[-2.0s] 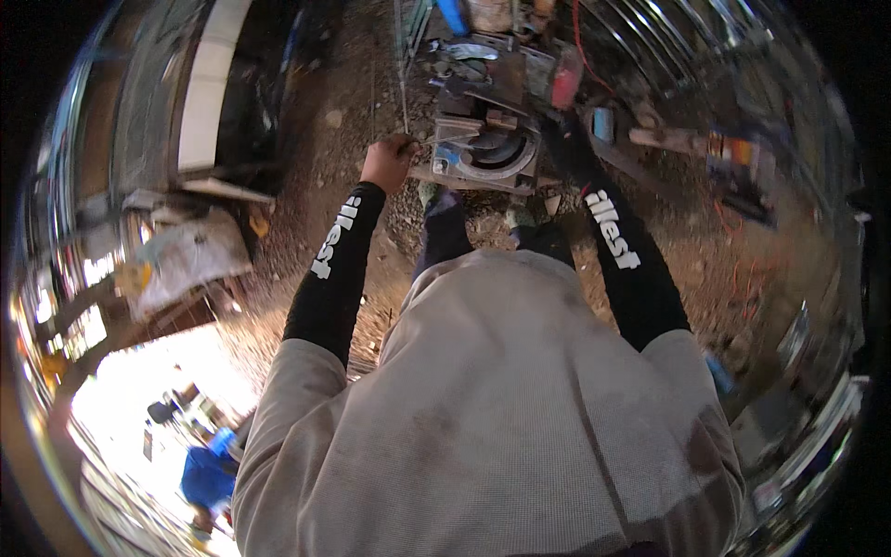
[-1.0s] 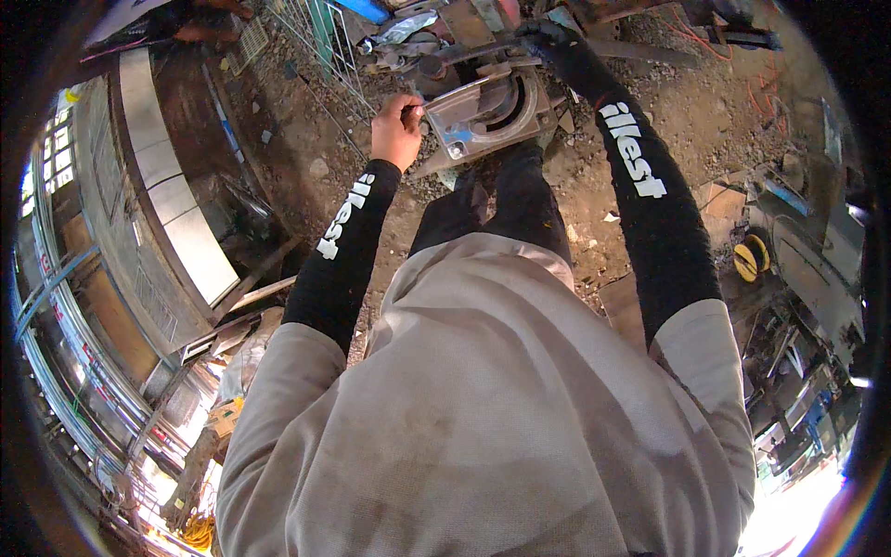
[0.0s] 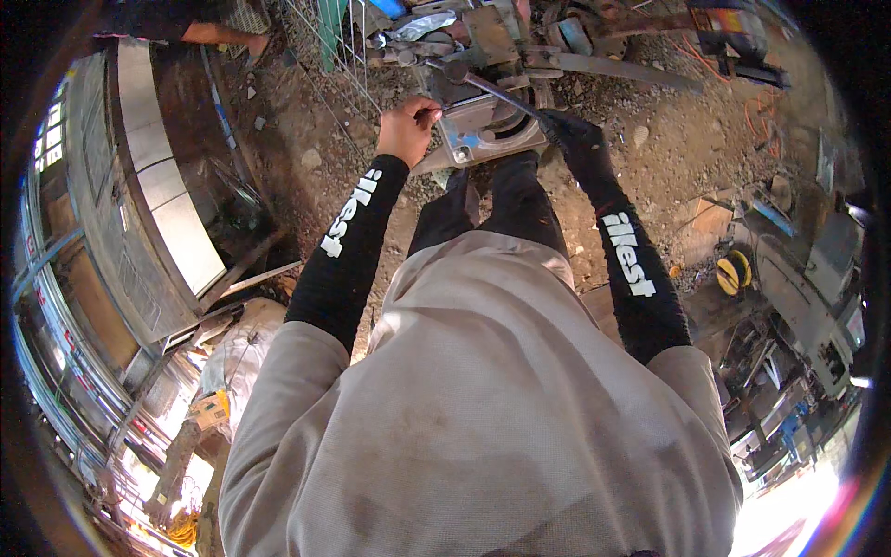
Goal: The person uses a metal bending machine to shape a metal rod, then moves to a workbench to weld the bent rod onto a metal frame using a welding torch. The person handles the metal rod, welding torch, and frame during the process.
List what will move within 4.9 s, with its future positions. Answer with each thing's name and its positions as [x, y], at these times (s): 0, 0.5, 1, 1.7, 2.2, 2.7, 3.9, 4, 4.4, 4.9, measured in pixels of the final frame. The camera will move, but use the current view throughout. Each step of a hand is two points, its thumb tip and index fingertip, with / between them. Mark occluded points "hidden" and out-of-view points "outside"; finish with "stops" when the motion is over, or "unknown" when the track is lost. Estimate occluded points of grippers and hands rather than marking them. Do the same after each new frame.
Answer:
round steel clamp handle: [501, 95] [491, 124] stops
left hand: [437, 113]/[434, 107] [428, 109]/[428, 103] [426, 121]/[428, 114] [425, 116]/[427, 109] [423, 115]/[424, 106] [428, 117]/[426, 111] [416, 116]/[421, 111] stops
right hand: [550, 129]/[543, 117] [560, 83]/[559, 79] [473, 16]/[474, 10] [480, 21]/[478, 16] [482, 22]/[478, 16] [485, 23]/[479, 17] [495, 102]/[498, 97] [505, 97]/[502, 88] stops

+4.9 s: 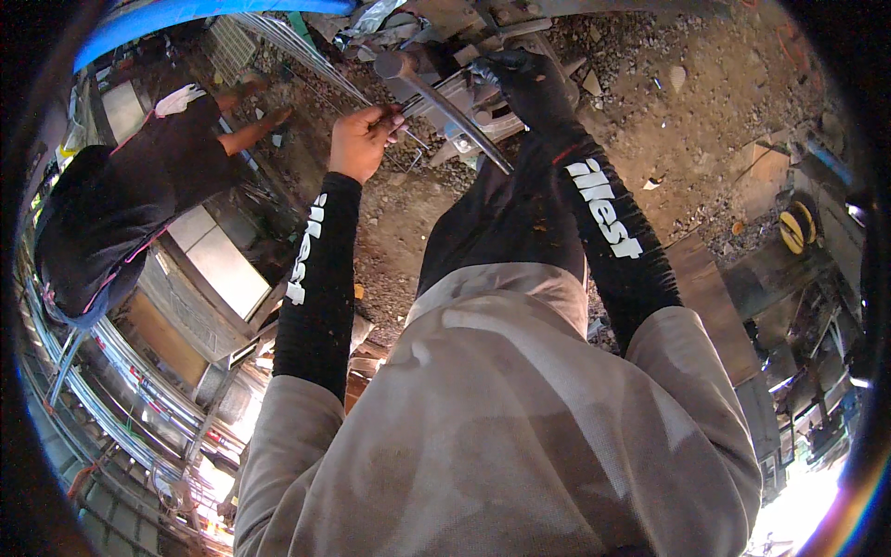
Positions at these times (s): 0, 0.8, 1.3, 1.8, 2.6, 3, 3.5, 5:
short steel rod workpiece: [433, 88] [435, 94] [433, 93] [434, 90] [441, 94] [437, 93] [419, 110] [419, 110]
hooked steel rod: [440, 93] [406, 136] [406, 139] [406, 138] [409, 135] [410, 134] outside outside
round steel clamp handle: [457, 117] [457, 103] [462, 86] [463, 51] [458, 26] [462, 16] [469, 11] [469, 11]
left hand: [395, 117]/[400, 112] [388, 121]/[401, 116] [399, 117]/[400, 111] [402, 118]/[401, 113] [410, 122]/[409, 117] [402, 120]/[403, 117] outside outside
right hand: [487, 73]/[482, 63] [518, 150]/[516, 143] [536, 118]/[534, 108] [555, 49]/[548, 37] [512, 8]/[509, 9] [574, 22]/outside [658, 18]/outside [648, 19]/outside

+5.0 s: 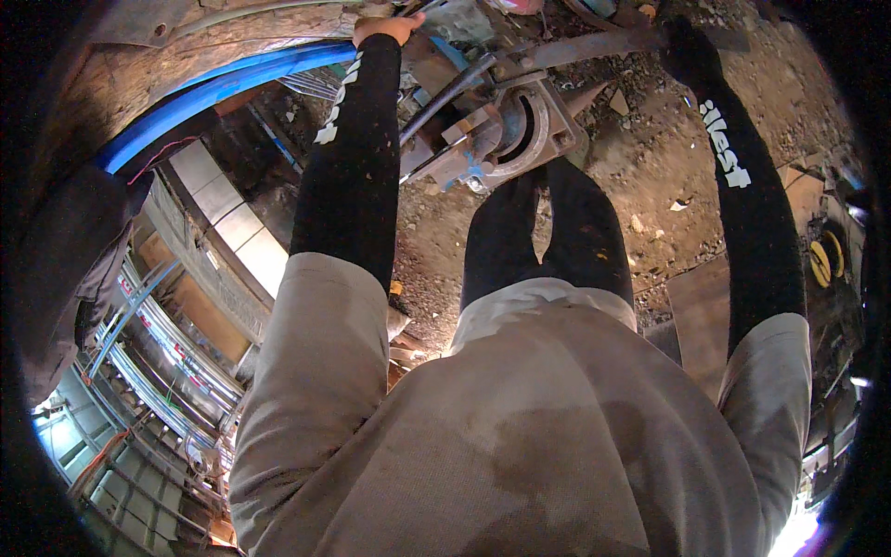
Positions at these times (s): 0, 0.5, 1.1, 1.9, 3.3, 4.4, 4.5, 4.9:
hooked steel rod: [418, 14] [404, 16] [407, 13] [412, 123] hidden outside outside outside
long flat bending lever: [610, 43] [608, 46] [616, 42] [605, 43] [629, 48] [621, 180] [618, 182] [592, 194]
left hand: [409, 20]/[401, 35] [415, 27]/[397, 37] [418, 30]/[396, 40] [436, 119]/[452, 121] [414, 11]/[408, 28] outside/[434, 8] outside/[436, 5] outside
right hand: [666, 42]/[665, 20] [663, 41]/[666, 17] [662, 45]/[666, 14] [641, 44]/[644, 1] [703, 69]/[706, 53] [644, 233]/[650, 233] [638, 238]/[644, 238] [596, 259]/[603, 259]

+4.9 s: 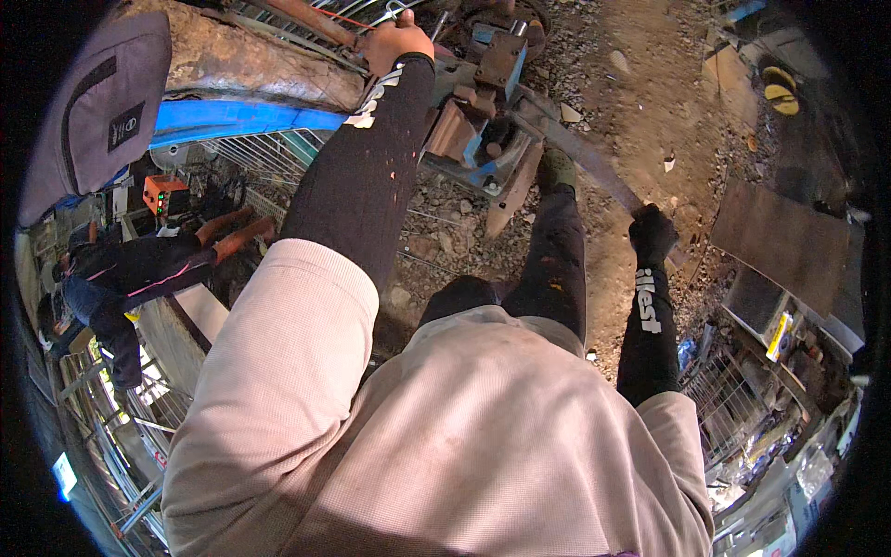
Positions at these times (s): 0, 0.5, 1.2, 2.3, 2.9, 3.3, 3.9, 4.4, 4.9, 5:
hooked steel rod: [388, 15] [390, 14] [396, 24] [386, 18] [396, 26] [397, 25] [388, 244] [505, 148] [502, 176] [503, 177]
long flat bending lever: [596, 167] [587, 195] [584, 164] [582, 199] [599, 150] [570, 48] outside stops
left hand: [409, 9]/[398, 33] [399, 16]/[397, 37] [417, 28]/[417, 51] [404, 13]/[396, 37] [417, 31]/[412, 55] [418, 43]/[410, 56] [411, 230]/[416, 238] [532, 173]/[528, 183] [493, 257]/[480, 262] [484, 265]/[476, 269]
right hand: [639, 219]/[645, 215] [622, 249]/[626, 246] [632, 257]/[642, 239] [614, 265]/[623, 263] [659, 231]/[661, 223] [644, 89]/[649, 84] [555, 46]/[551, 26] [531, 151]/[527, 155] [526, 174]/[526, 181] [524, 172]/[524, 179]

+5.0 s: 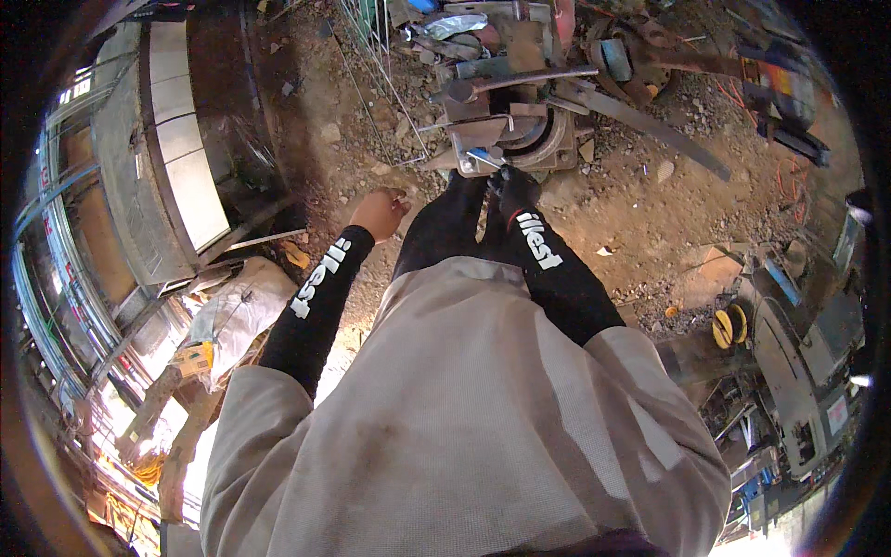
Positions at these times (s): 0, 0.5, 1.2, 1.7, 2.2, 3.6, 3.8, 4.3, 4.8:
short steel rod workpiece: [454, 124] [462, 122] [468, 120] stops
round steel clamp handle: [533, 77] [533, 77] [514, 110] [530, 98] stops
left hand: [409, 204]/[401, 197] [434, 123]/[435, 116] [448, 122]/[444, 124] [442, 123]/[440, 122] stops
right hand: [505, 165]/[499, 168] [596, 105]/[600, 92] [535, 123]/[556, 117] [582, 83]/[585, 66] [604, 107]/[612, 95] [608, 95]/[606, 86] [571, 40]/[567, 33] [504, 8]/[506, 11] [499, 7]/[499, 9]

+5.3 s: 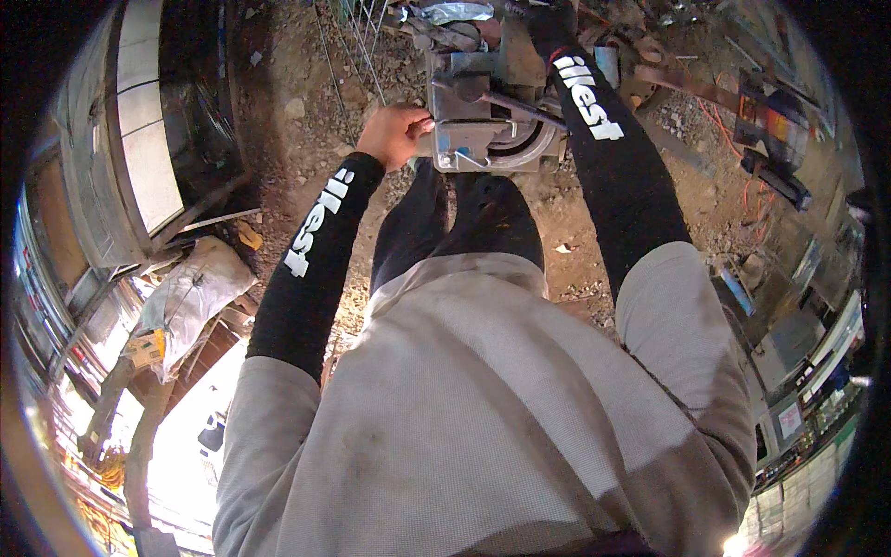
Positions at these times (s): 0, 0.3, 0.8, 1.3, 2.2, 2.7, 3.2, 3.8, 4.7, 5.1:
round steel clamp handle: [526, 110] [526, 110] [526, 110] [524, 111] [533, 114] [535, 110] [543, 112] [547, 115] [552, 128] [537, 118]
right hand: [511, 6]/[508, 4] [519, 6]/[515, 1] [639, 84]/[639, 72] [608, 139]/[612, 124] [604, 132]/[614, 117] [605, 125]/[614, 115] [624, 113]/[625, 109] [620, 109]/[606, 107] [627, 124]/[602, 127] [619, 99]/[592, 107]

